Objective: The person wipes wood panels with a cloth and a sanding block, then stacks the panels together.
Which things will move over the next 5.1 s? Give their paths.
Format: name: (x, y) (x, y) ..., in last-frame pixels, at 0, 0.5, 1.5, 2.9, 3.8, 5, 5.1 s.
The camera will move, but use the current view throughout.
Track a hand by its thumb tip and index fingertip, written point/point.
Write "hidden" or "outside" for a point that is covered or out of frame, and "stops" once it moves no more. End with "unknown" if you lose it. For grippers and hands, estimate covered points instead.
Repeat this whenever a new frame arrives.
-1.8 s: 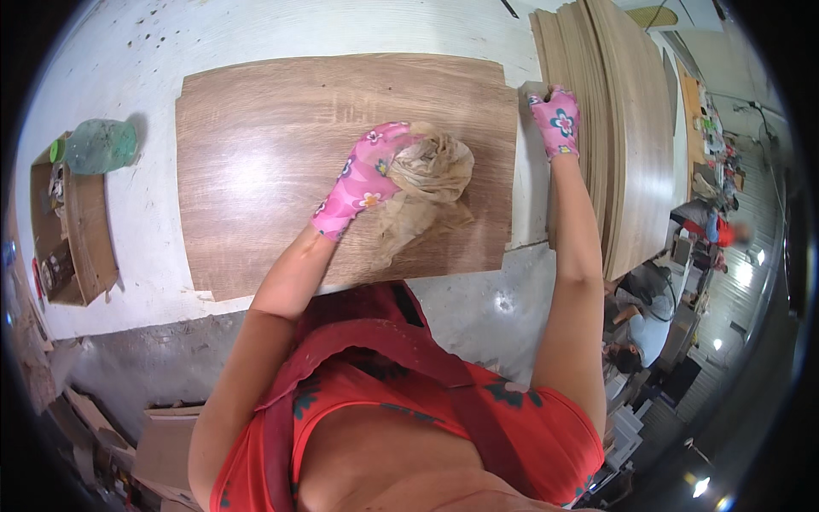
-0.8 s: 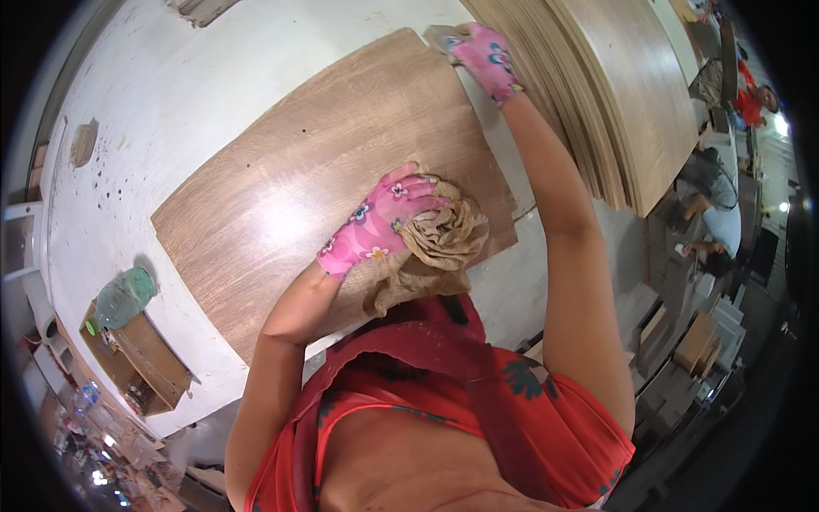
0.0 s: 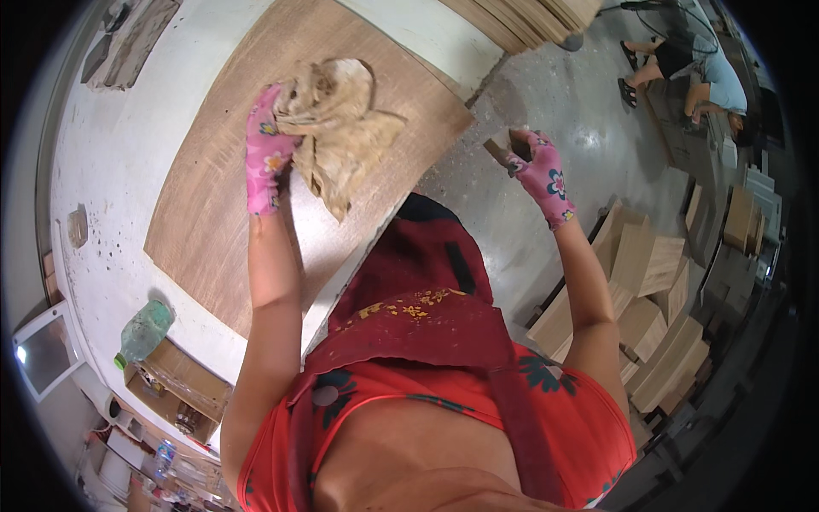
crumpled beige cloth: (335, 125) (202, 137) (201, 139) (232, 216) (401, 178) (456, 126) (454, 125)
gray-brown sanding block: (503, 151) (474, 98) (360, 232) (490, 113) (445, 49) (344, 32) (323, 24)
left hand: (302, 128)/(286, 89) (178, 158)/(170, 151) (196, 151)/(180, 141) (221, 252)/(209, 233) (381, 200)/(393, 138) (449, 88)/(451, 70) (437, 92)/(440, 77)
right hand: (505, 150)/(511, 128) (468, 110)/(487, 88) (372, 247)/(374, 214) (480, 114)/(494, 90) (454, 62)/(458, 48) (364, 26)/(352, 14) (339, 24)/(329, 17)

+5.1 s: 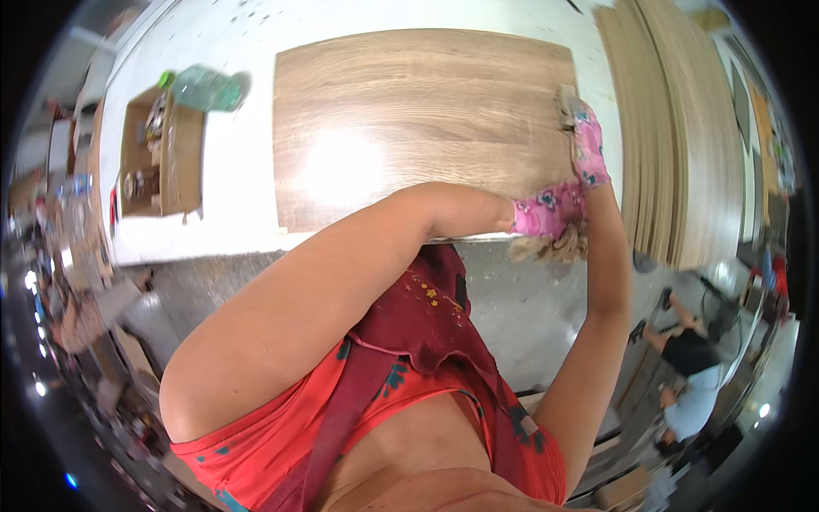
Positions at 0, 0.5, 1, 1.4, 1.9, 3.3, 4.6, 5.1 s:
crumpled beige cloth: (553, 241) (382, 234) (286, 188) (307, 164) (297, 52) (526, 49) (411, 186) (437, 174)
gray-brown sanding block: (568, 102) (578, 105) (604, 87) (595, 85) (589, 83) (569, 88) (568, 97) (452, 117)
left hand: (568, 214)/(579, 208) (373, 240)/(389, 204) (285, 213)/(276, 196) (305, 184)/(278, 163) (295, 59)/(286, 48) (501, 55)/(506, 36) (399, 210)/(388, 159) (454, 167)/(434, 106)
right hand: (577, 116)/(574, 103) (592, 104)/(582, 101) (599, 91)/(610, 88) (587, 87)/(608, 94) (587, 82)/(607, 91) (591, 99)/(565, 67) (566, 92)/(571, 86) (462, 144)/(476, 104)

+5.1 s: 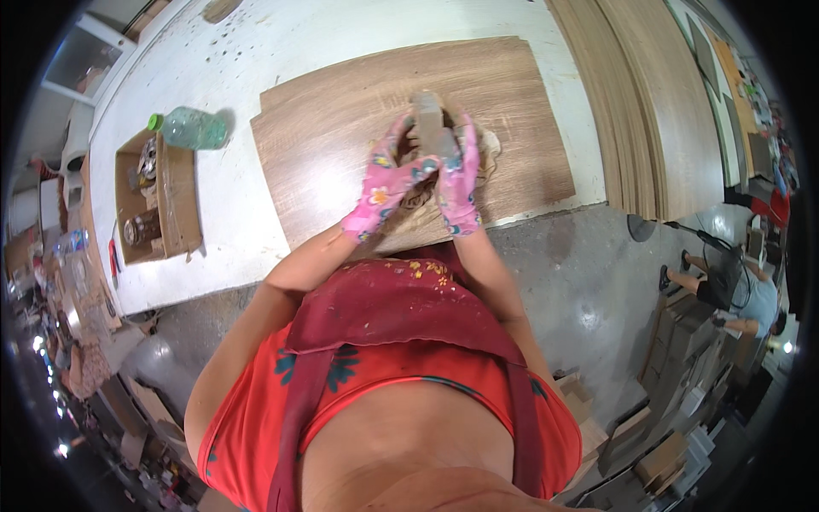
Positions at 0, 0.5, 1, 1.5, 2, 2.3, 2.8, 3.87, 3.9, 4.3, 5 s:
crumpled beige cloth: (425, 173) (445, 108) (514, 60) (548, 238) (403, 155) (526, 70) (537, 262) (516, 167) (525, 170) (600, 194) (641, 169)
gray-brown sanding block: (430, 118) (383, 51) (383, 49) (391, 52) (374, 40) (372, 42) (370, 40) (203, 178) (202, 173) (126, 177) (182, 188)
wood-grain panel: (409, 147) (409, 147) (409, 147) (409, 147) (409, 147) (409, 147) (409, 147) (388, 162) (389, 156) (382, 112) (408, 176)
left hand: (439, 162)/(412, 111) (389, 66)/(374, 51) (389, 66)/(375, 50) (392, 70)/(382, 54) (379, 56)/(372, 44) (377, 59)/(367, 46) (374, 56)/(367, 45) (211, 182)/(218, 176) (207, 181)/(213, 174) (136, 204)/(139, 175) (193, 212)/(209, 185)
right hand: (443, 139)/(450, 103) (420, 120)/(430, 93) (520, 68)/(541, 54) (563, 240)/(586, 227) (358, 201)/(358, 159) (465, 67)/(492, 47) (541, 260)/(564, 250) (532, 160)/(547, 144) (539, 161)/(548, 145) (638, 169)/(628, 151) (642, 163)/(639, 147)

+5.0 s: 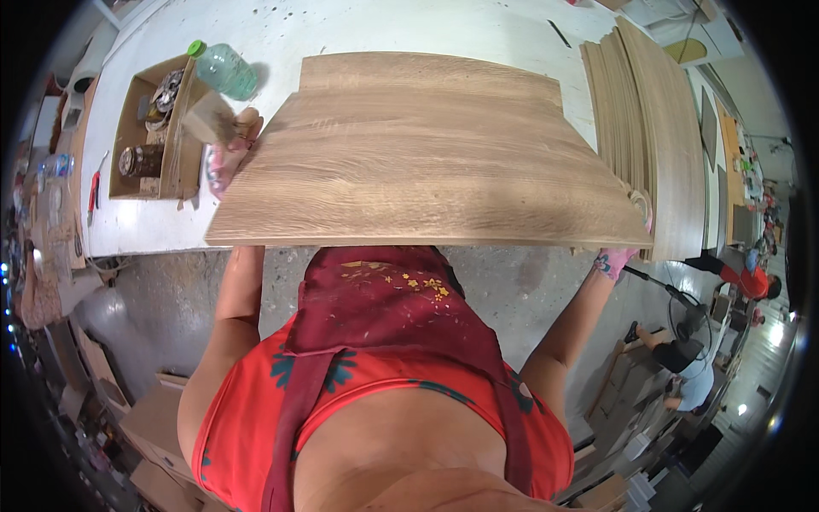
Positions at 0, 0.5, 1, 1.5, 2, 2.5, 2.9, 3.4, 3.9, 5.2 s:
crumpled beige cloth: (639, 209) (594, 216) (374, 143) (478, 191) (324, 216) (324, 216) (324, 216) (324, 216) (377, 168) (380, 196)
gray-brown sanding block: (210, 120) (278, 124) (284, 120) (304, 117) (372, 129) (387, 144) (406, 145) (444, 117) (296, 218) (306, 184)
wood-grain panel: (429, 173) (423, 144) (429, 138) stops
left hand: (214, 150)/(239, 127) (291, 138)/(280, 137) (296, 131)/(287, 125) (325, 133)/(291, 122) (385, 155)/(351, 123) (362, 135)/(358, 120) (334, 138)/(337, 133) (299, 180)/(276, 157) (411, 217)/(411, 173) (422, 198)/(420, 163)
right hand: (638, 205)/(636, 192) (634, 197)/(638, 180) (390, 120)/(380, 123) (488, 155)/(507, 137) (386, 135)/(373, 112) (408, 135)/(389, 124) (424, 136)/(396, 131) (462, 122)/(448, 101) (306, 227)/(292, 199) (302, 183)/(314, 155)

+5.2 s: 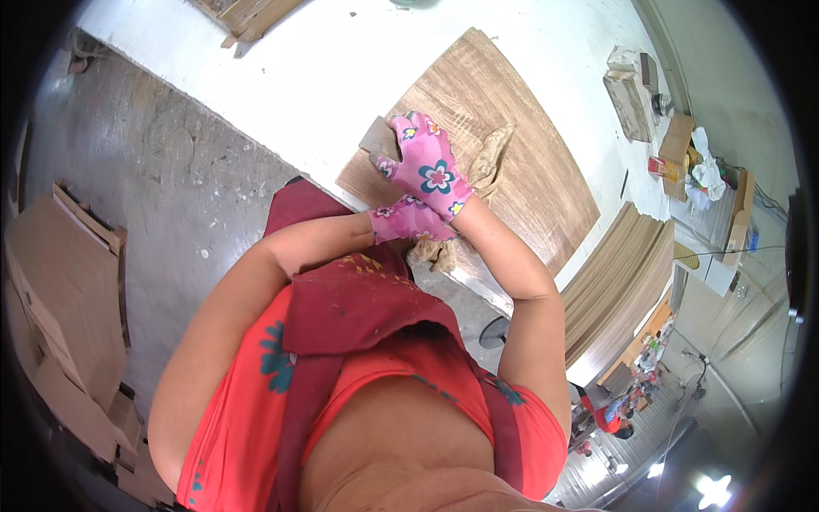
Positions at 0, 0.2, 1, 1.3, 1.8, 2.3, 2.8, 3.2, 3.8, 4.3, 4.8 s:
crumpled beige cloth: (454, 224) (461, 231) (464, 231) (475, 226) (519, 241) (533, 238) (535, 239) (541, 253) (574, 231) (554, 228) (548, 219)
gray-brown sanding block: (380, 140) (448, 47) (489, 43) (563, 140) (575, 167) (564, 154) (593, 210) (565, 250) (501, 326) (462, 275) (513, 309)
left hand: (461, 232)/(485, 209) (452, 229)/(483, 217) (466, 227)/(497, 218) (468, 230)/(503, 218) (498, 241)/(527, 242) (503, 240)/(536, 243) (501, 239)/(531, 243) (501, 236)/(534, 239) (542, 176)/(555, 152) (535, 162)/(555, 142) (531, 154)/(550, 132)
right hand: (380, 138)/(409, 120) (434, 57)/(459, 56) (494, 50)/(506, 56) (555, 133)/(559, 140) (572, 166)/(576, 173) (564, 161)/(573, 169) (594, 217)/(593, 225) (565, 255)/(562, 261) (502, 329)/(504, 330) (452, 276)/(477, 285) (504, 305)/(521, 315)

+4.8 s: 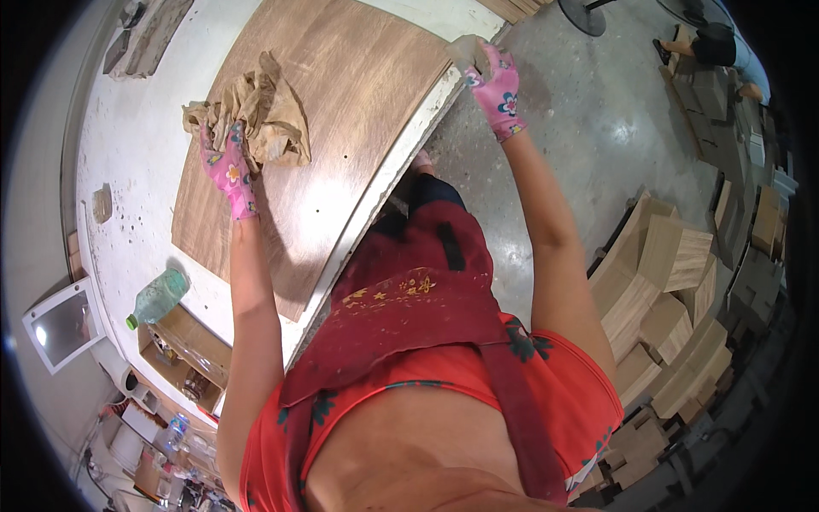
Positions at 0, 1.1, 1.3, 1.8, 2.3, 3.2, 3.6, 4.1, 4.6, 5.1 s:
crumpled beige cloth: (260, 118) (273, 193) (269, 212) (259, 213) (306, 282) (434, 56) (450, 51) outside outside (192, 155)
gray-brown sanding block: (467, 55) hidden hidden (317, 287) (458, 17) (485, 30) (364, 151) (336, 135) (345, 121) (356, 93)
left hand: (236, 128)/(208, 121) (233, 186)/(207, 176) (232, 209)/(205, 199) (229, 213)/(205, 204) (315, 301)/(283, 263) (443, 83)/(445, 27) (448, 43)/(442, 15) outside outside (190, 178)/(172, 177)
right hand: (462, 70)/(476, 41) (367, 250)/(353, 240) (352, 267)/(332, 254) (333, 289)/(316, 276) (457, 26)/(468, 7) (488, 36)/(487, 29) (384, 156)/(361, 126) (353, 145)/(329, 115) (359, 135)/(336, 100) (361, 103)/(346, 71)

